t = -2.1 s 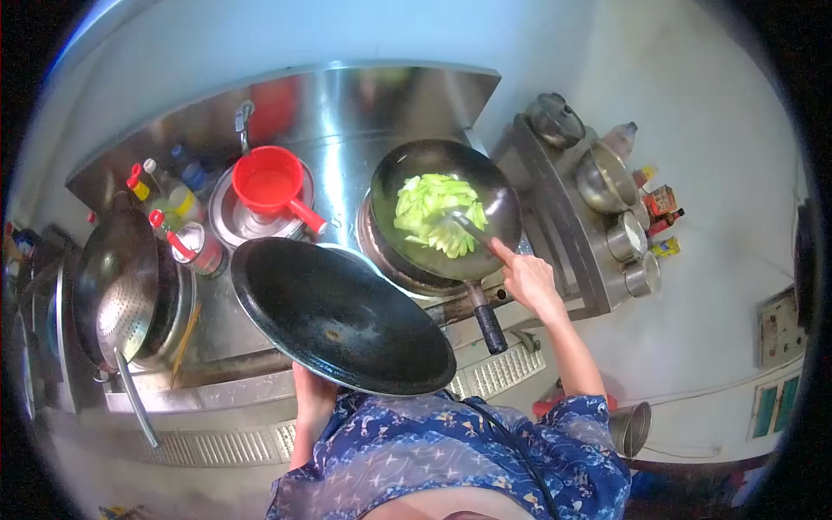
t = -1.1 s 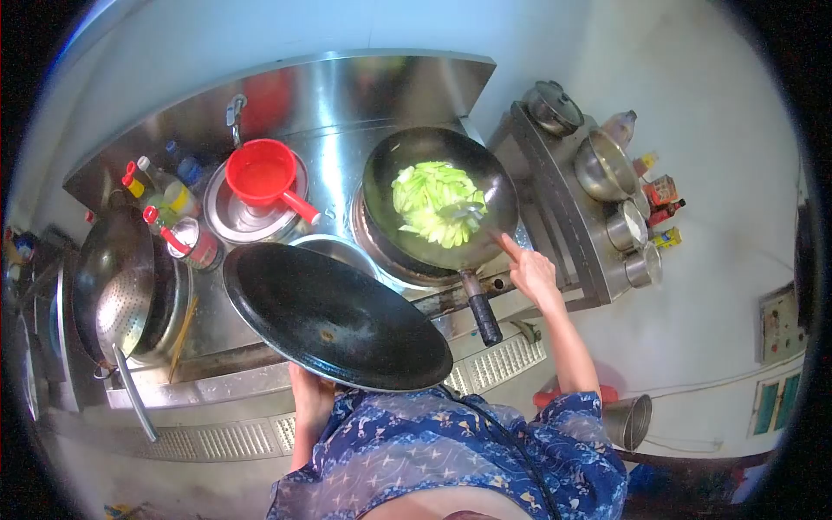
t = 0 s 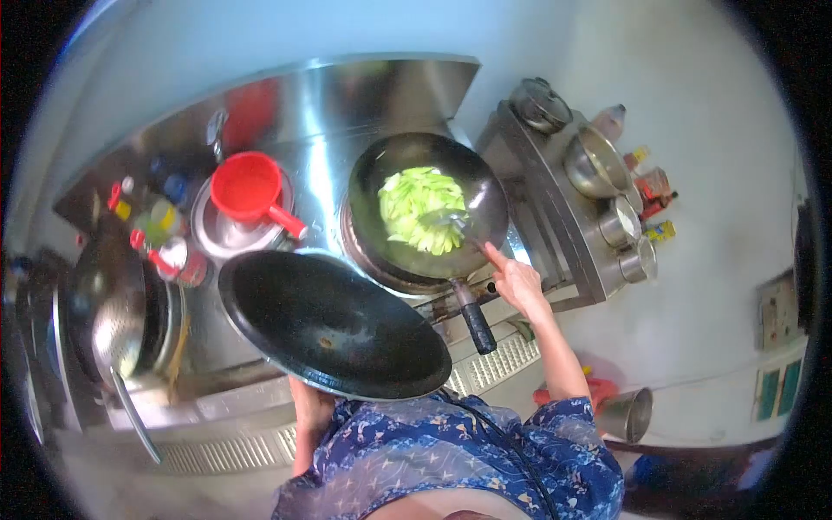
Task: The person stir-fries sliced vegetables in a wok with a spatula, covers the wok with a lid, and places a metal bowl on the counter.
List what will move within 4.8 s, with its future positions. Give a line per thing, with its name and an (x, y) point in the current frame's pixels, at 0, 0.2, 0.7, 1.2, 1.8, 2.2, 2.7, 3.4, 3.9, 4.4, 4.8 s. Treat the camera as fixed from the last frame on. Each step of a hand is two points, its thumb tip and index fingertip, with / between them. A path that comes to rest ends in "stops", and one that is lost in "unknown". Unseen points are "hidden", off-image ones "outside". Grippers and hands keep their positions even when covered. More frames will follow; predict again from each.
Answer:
large black wok lid: (333, 326) (328, 332) (303, 305) (314, 289) (329, 275) (322, 278) (307, 297) (290, 326) (288, 353) (279, 341) (285, 343)
metal spatula with wooden handle: (473, 237) (501, 229) (665, 257) (668, 273) (664, 279) (670, 289) (666, 292) (635, 248) (500, 225) (500, 201) (482, 251)
left hand: (331, 373)/(313, 348) (309, 367)/(314, 349) (308, 344)/(276, 317) (321, 313)/(285, 295) (329, 300)/(303, 283) (320, 303)/(303, 284) (304, 318)/(295, 299) (269, 384)/(271, 361) (273, 412)/(275, 391) (272, 395)/(278, 376) (275, 388)/(282, 369)
right hand: (501, 275)/(491, 245) (516, 270)/(521, 242) (661, 283)/(659, 286) (676, 275)/(678, 277) (673, 287)/(675, 293) (667, 305)/(666, 306) (663, 310)/(662, 304) (636, 289)/(637, 274) (508, 288)/(516, 263) (523, 259)/(521, 242) (522, 246)/(518, 243)

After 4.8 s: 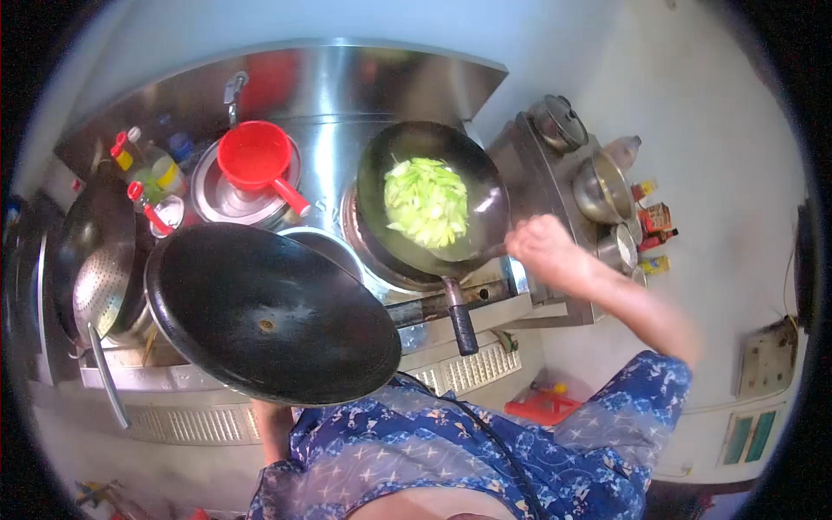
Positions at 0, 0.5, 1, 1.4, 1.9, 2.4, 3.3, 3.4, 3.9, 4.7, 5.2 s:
large black wok lid: (272, 315) (290, 315) (309, 313) (321, 315) (324, 316) (322, 319) (310, 318) (311, 317) (322, 316) (328, 315) (326, 311)
metal spatula with wooden handle: (486, 251) (461, 216) (451, 240) (486, 254) (488, 240) (506, 214) (484, 232) (477, 228) (461, 212) (461, 218) (470, 224)
sliced green vegetables: (426, 201) (428, 193) (424, 215) (428, 204) (424, 191) (430, 193) (423, 206) (424, 204) (415, 214) (425, 203) (429, 201)
left hand: (256, 360)/(264, 342) (261, 356)/(271, 339) (272, 348)/(285, 335) (284, 342)/(299, 335) (286, 343)/(300, 338) (286, 343)/(298, 334) (278, 345)/(293, 338) (277, 346)/(293, 338) (287, 342)/(302, 336) (291, 339)/(305, 331) (285, 334)/(306, 329)
right hand: (527, 252)/(523, 249) (485, 203)/(489, 203) (488, 239)/(500, 231) (518, 236)/(524, 235) (521, 216)/(527, 211) (532, 206)/(544, 199) (525, 239)/(521, 240) (495, 237)/(493, 239) (511, 248)/(496, 220) (510, 254)/(501, 223) (512, 252)/(513, 227)

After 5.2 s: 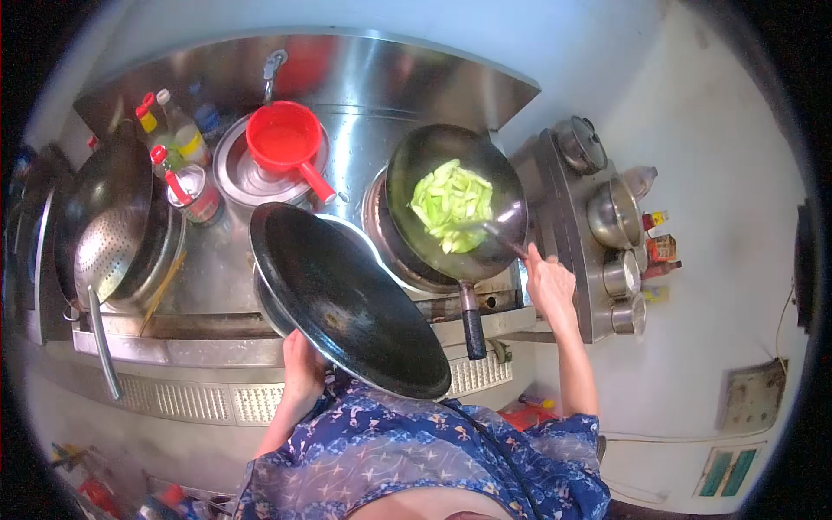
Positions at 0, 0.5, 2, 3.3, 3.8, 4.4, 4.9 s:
metal spatula with wooden handle: (494, 233) (501, 228) (479, 229) (489, 227) (427, 186) (514, 178) (536, 198)
sliced green vegetables: (451, 205) (451, 203) (446, 206) (443, 206) (443, 213) (449, 223) (457, 222)
left hand: (304, 321)/(325, 318) (307, 322)/(325, 321) (300, 334)/(320, 327) (302, 325)/(321, 319) (304, 324)/(323, 318) (297, 319)/(313, 318) (291, 331)/(311, 325)
right hand: (531, 265)/(534, 242) (527, 259)/(531, 242) (513, 255)/(514, 240) (520, 254)/(523, 242) (469, 184)/(464, 177) (548, 184)/(554, 172) (566, 182)/(571, 179)

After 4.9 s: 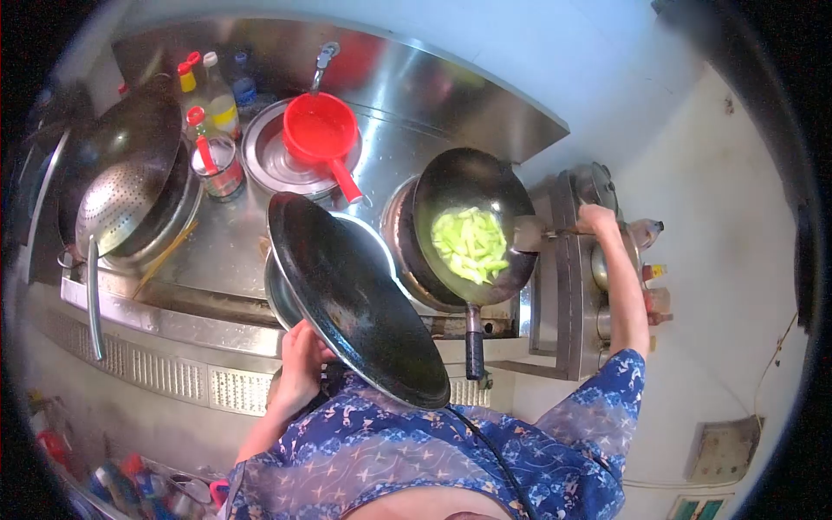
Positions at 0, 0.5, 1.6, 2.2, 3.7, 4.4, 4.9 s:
metal spatula with wooden handle: (549, 234) (550, 245) (510, 243) (502, 257) (500, 240) (491, 239) (508, 247)
sliced green vegetables: (471, 244) (460, 242) (458, 239) (459, 245) (465, 227) (467, 229) (471, 232)
right hand: (580, 224)/(583, 221) (581, 236)/(590, 235) (533, 249)/(534, 248) (555, 286)/(550, 263) (534, 272)/(533, 254) (526, 271)/(526, 257) (534, 277)/(537, 268)

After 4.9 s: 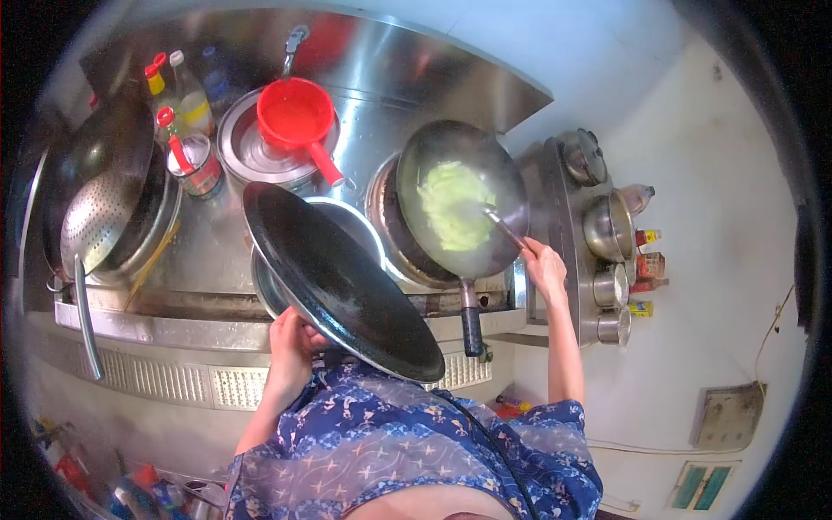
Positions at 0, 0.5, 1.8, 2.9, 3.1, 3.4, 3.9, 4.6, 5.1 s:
large black wok lid: (342, 282) (344, 287) (339, 302) (340, 306) (337, 305) (335, 301) (340, 297) (348, 301) (346, 303)
metal spatula with wooden handle: (495, 218) (496, 209) (504, 227) (479, 216) (481, 205) (489, 222) (486, 235) (488, 229) (486, 226)
left hand: (294, 310)/(315, 305) (299, 315)/(319, 311) (294, 322)/(313, 319) (293, 325)/(311, 327) (294, 325)/(313, 327) (291, 323)/(310, 324) (293, 322)/(312, 321) (300, 327)/(319, 323) (300, 332)/(320, 326)
right hand: (525, 248)/(527, 239) (527, 240)/(529, 233) (538, 248)/(539, 242) (514, 238)/(515, 227) (510, 232)/(510, 223) (524, 244)/(524, 234) (512, 258)/(514, 250) (516, 259)/(518, 248) (512, 252)/(517, 249)

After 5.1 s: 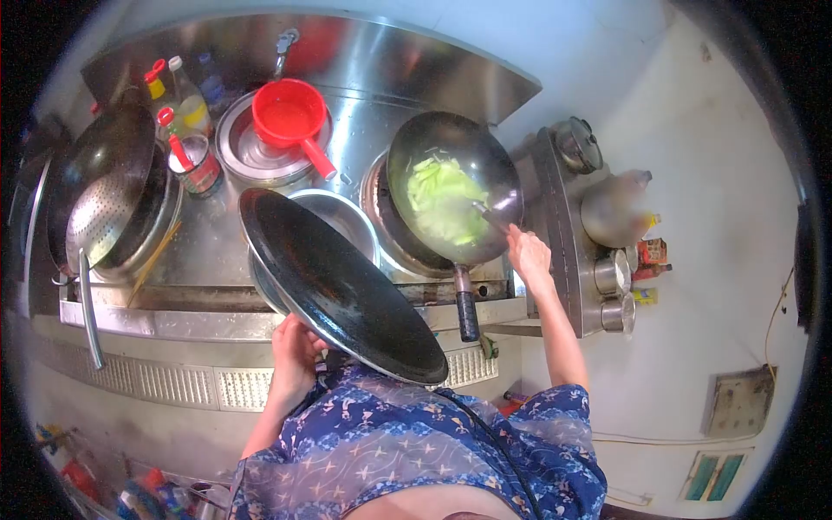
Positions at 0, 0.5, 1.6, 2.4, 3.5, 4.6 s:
metal spatula with wooden handle: (484, 212) (475, 193) (485, 197) (508, 205) (490, 187) (486, 216)
left hand: (296, 317)/(316, 311) (298, 320)/(318, 314) (298, 312)/(318, 304) (295, 304)/(316, 298) (304, 310)/(325, 303) (310, 302)/(327, 295)
right hand: (511, 237)/(515, 235) (510, 218)/(511, 211) (513, 206)/(515, 208) (546, 207)/(538, 205) (520, 209)/(513, 198) (533, 256)/(528, 228)

